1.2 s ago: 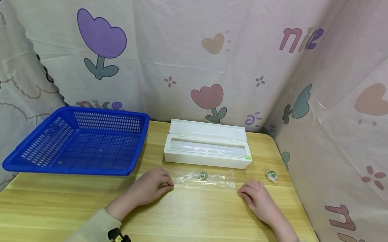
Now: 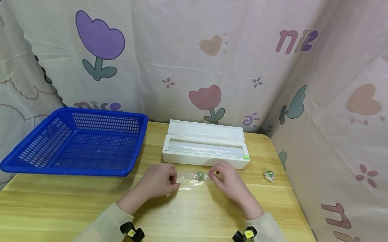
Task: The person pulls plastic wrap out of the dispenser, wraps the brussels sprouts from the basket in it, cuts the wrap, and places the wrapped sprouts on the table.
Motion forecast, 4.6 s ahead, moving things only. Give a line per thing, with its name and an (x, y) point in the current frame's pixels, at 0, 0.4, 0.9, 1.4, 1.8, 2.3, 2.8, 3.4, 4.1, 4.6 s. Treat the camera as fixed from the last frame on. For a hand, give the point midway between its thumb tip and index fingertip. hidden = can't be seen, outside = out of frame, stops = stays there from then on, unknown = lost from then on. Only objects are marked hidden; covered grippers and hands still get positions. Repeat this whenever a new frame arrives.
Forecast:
small green brussels sprout: (200, 176) (200, 175) (199, 176) (199, 178) (197, 181) stops
left hand: (171, 188) (183, 182) (196, 179) (195, 180) (194, 184) stops
right hand: (205, 176) (196, 177) (196, 177) (195, 182) (194, 184) (192, 185) (191, 187) (190, 184) (190, 188) (191, 184)

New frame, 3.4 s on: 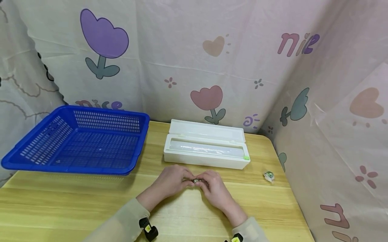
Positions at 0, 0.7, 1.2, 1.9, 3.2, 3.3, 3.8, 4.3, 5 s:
clear plastic wrap sheet: (196, 182) (199, 184) (196, 181) (196, 182) (194, 181) (194, 181) (193, 176) (191, 175) (197, 178)
right hand: (191, 184) (191, 187) (192, 183) (191, 186) (192, 192) (193, 192) (192, 184) stops

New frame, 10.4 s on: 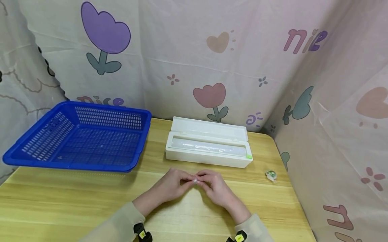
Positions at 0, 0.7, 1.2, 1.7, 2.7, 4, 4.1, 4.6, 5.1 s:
small green brussels sprout: (195, 182) (195, 183) (195, 184) (195, 185) (197, 188) (197, 189) (197, 189) (199, 186) (208, 185)
clear plastic wrap sheet: (195, 181) (195, 183) (195, 183) (195, 184) (197, 187) (198, 189) (198, 189) (200, 186) (208, 185)
left hand: (192, 183) (193, 183) (192, 183) (191, 187) (192, 191) (196, 194) (196, 195) (197, 191) (196, 188)
right hand: (190, 184) (191, 185) (190, 186) (189, 186) (193, 190) (193, 192) (193, 193) (194, 188) (204, 189)

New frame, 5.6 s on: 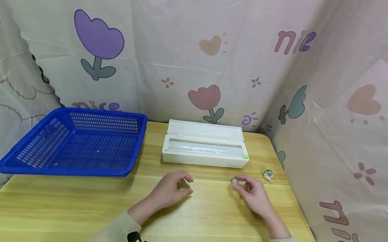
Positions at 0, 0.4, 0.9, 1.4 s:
small green brussels sprout: (234, 181) (260, 177) (263, 180) hidden
clear plastic wrap sheet: (234, 181) (260, 177) (263, 180) hidden
right hand: (231, 184) (257, 177) (262, 181) unknown

